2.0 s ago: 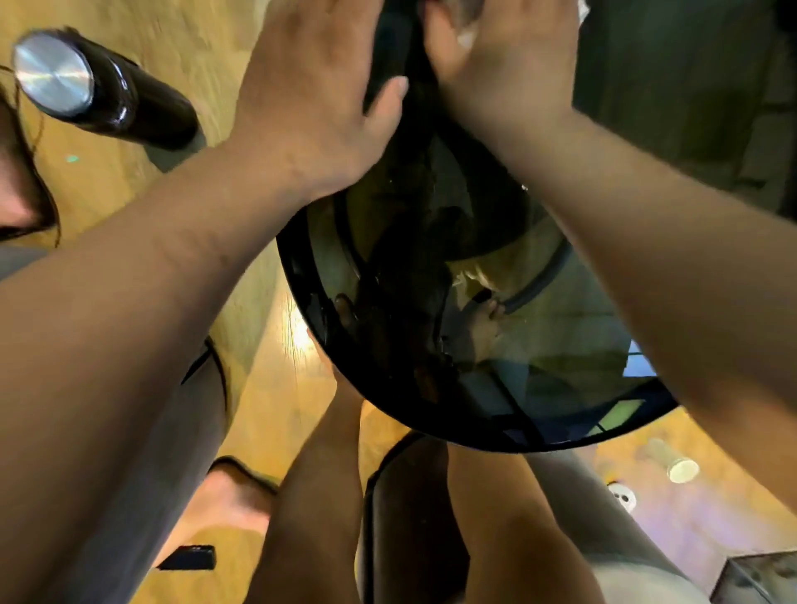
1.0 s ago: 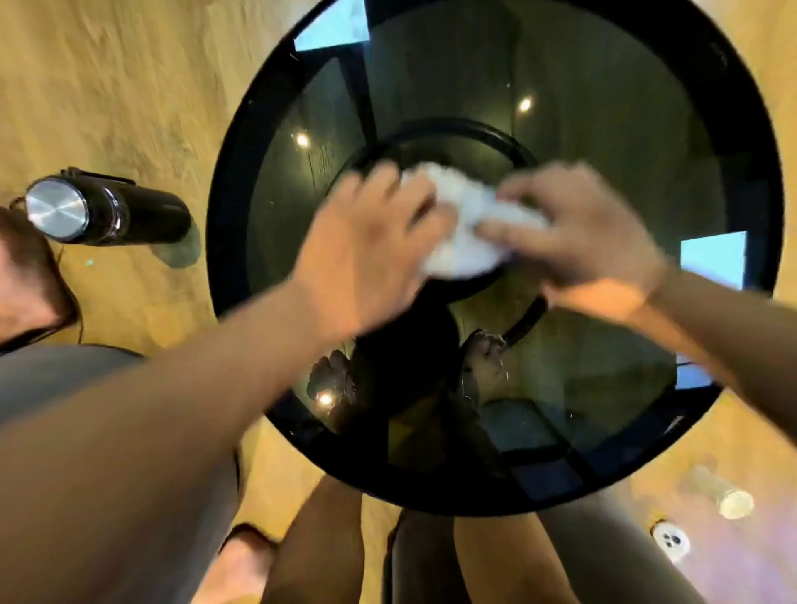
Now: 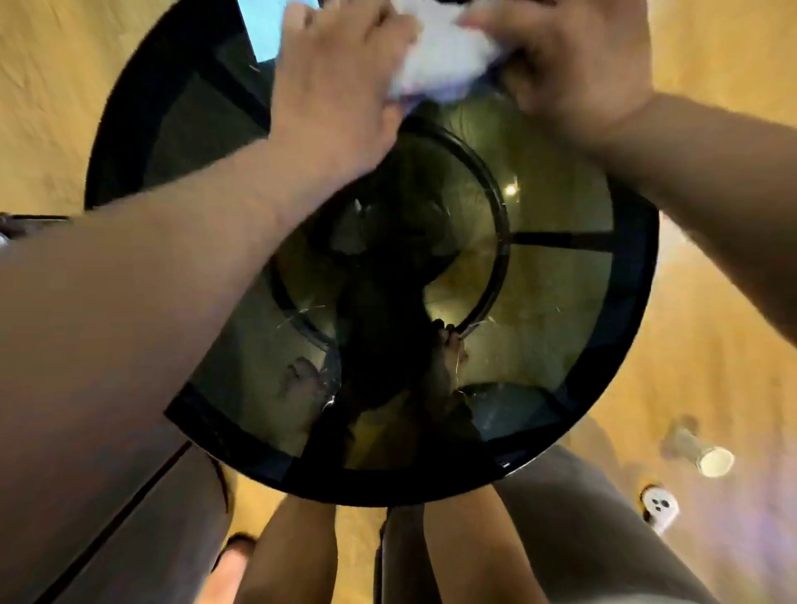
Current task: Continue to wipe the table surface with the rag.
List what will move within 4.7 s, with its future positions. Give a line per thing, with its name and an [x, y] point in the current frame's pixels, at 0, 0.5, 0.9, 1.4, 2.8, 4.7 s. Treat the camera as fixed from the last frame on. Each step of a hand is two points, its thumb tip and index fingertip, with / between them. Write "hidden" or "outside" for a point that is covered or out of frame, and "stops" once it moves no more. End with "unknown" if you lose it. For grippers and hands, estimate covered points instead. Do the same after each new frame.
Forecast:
white rag: [438, 50] [479, 473] [535, 181] [584, 213] [492, 434] [315, 237]
left hand: [401, 82]/[390, 36] [433, 519]/[455, 464] [487, 214]/[494, 168] [526, 247]/[549, 198] [456, 460]/[467, 430] [289, 271]/[281, 229]
right hand: [479, 84]/[475, 39] [521, 473]/[493, 447] [583, 175]/[566, 136] [622, 261]/[620, 215] [543, 425]/[521, 390] [366, 237]/[356, 195]

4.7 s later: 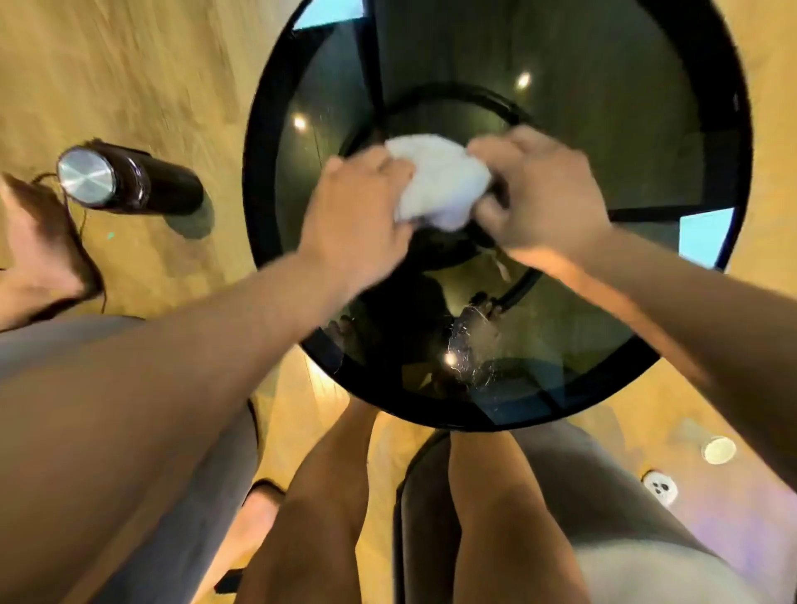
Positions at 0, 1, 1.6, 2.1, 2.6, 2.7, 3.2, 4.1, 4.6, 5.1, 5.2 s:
white rag: [438, 179] [550, 13] [588, 155] [686, 145] [469, 412] [417, 407] [294, 185] outside [516, 402] [531, 130] [536, 42]
left hand: [409, 209]/[404, 170] [513, 45]/outside [536, 162]/[548, 133] [635, 181]/[650, 136] [411, 423]/[435, 410] [352, 407]/[383, 391] [252, 204]/[248, 178] [461, 31]/outside [486, 408]/[492, 381] [476, 65]/[470, 59] [488, 73]/[484, 55]
right hand: [491, 182]/[481, 145] [603, 24]/outside [635, 174]/[644, 122] [712, 194]/[718, 152] [474, 446]/[493, 405] [423, 431]/[437, 396] [318, 208]/[330, 180] [545, 9]/[541, 4] [555, 428]/[546, 390] [509, 127]/[528, 113] [542, 108]/[563, 79]

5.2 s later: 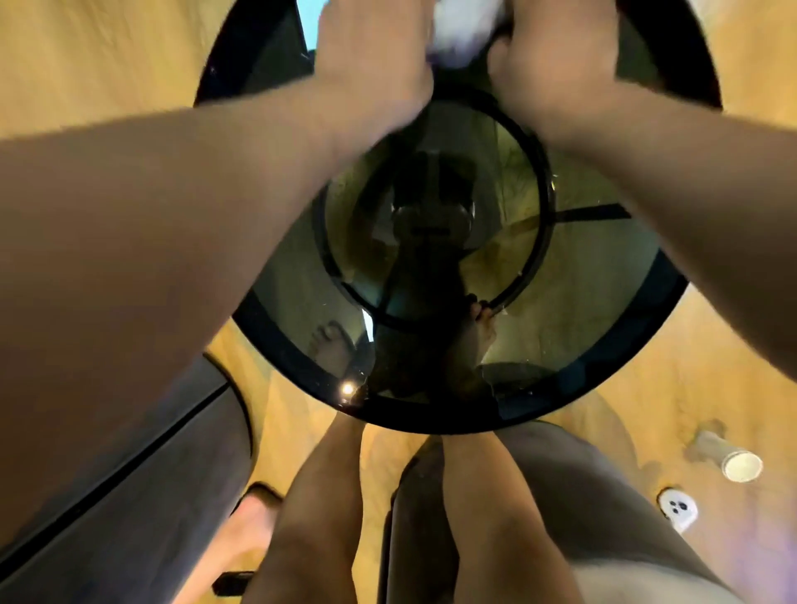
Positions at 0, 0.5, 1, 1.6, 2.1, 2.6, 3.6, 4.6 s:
white rag: [463, 25] [475, 285] outside [449, 393] [226, 206] outside outside outside
left hand: [413, 60]/[414, 43] [422, 281]/[443, 252] [538, 26]/[535, 32] [392, 400]/[410, 390] [174, 217]/[198, 190] outside outside outside
right hand: [477, 93]/[503, 63] [521, 281]/[508, 247] outside [440, 445]/[463, 400] [256, 212]/[254, 174] outside outside outside

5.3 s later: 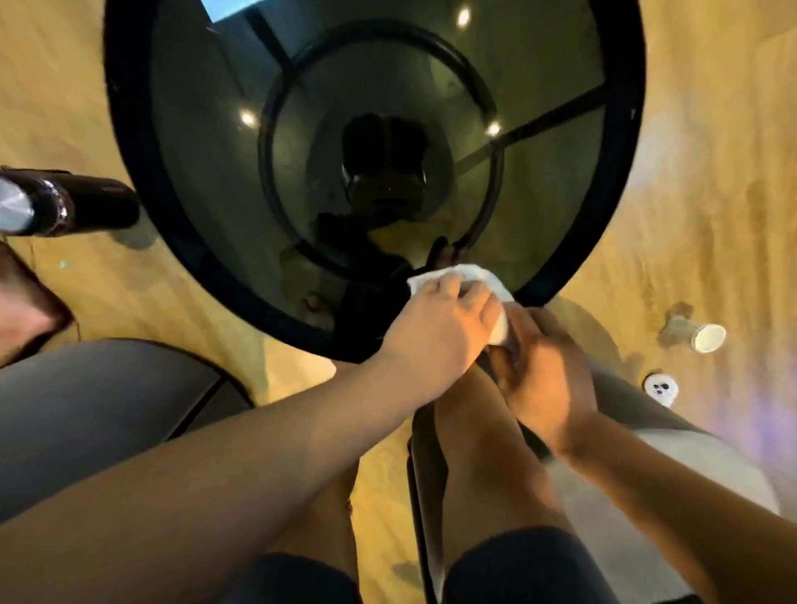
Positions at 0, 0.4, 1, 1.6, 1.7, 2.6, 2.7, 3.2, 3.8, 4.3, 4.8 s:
white rag: [479, 293] [270, 321] outside [398, 240] [400, 244] [535, 416] [580, 425] [732, 271] [586, 280] [608, 246] [638, 204]
left hand: [443, 330]/[465, 303] [216, 356]/[239, 308] outside [376, 285]/[378, 255] [385, 294]/[382, 266] [517, 443]/[513, 412] [575, 467]/[555, 416] [538, 361]/[492, 306] [450, 303]/[420, 223] [464, 307]/[437, 230] [463, 299]/[430, 223]
right hand: [486, 352]/[489, 313] [288, 334]/[276, 295] outside [440, 246]/[417, 207] [438, 241]/[416, 207] [618, 401]/[593, 358] [651, 426]/[600, 373] [763, 262]/[780, 231] [584, 292]/[615, 248] [612, 254]/[635, 212] [622, 238]/[647, 188]

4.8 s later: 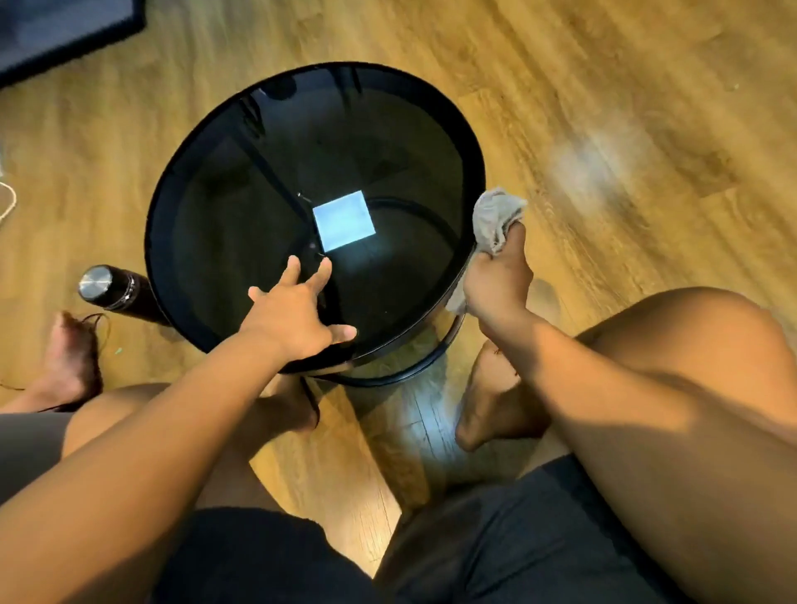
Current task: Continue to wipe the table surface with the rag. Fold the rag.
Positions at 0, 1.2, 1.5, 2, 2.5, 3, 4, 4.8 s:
white rag: [489, 237] [193, 374] [118, 253] [114, 267] [204, 118] [398, 53] [312, 314] [522, 245]
left hand: [352, 326]/[323, 256] [60, 355]/[65, 339] [68, 353]/[73, 335] [102, 331]/[97, 300] [281, 311]/[235, 241] [292, 310]/[250, 233] [295, 353]/[321, 336] [477, 235]/[468, 224]
right hand: [483, 265]/[499, 228] [232, 426]/[229, 411] [140, 295]/[153, 288] [140, 316]/[159, 303] [190, 122]/[207, 114] [381, 43]/[407, 56] [379, 238]/[298, 264] [611, 197]/[619, 183]

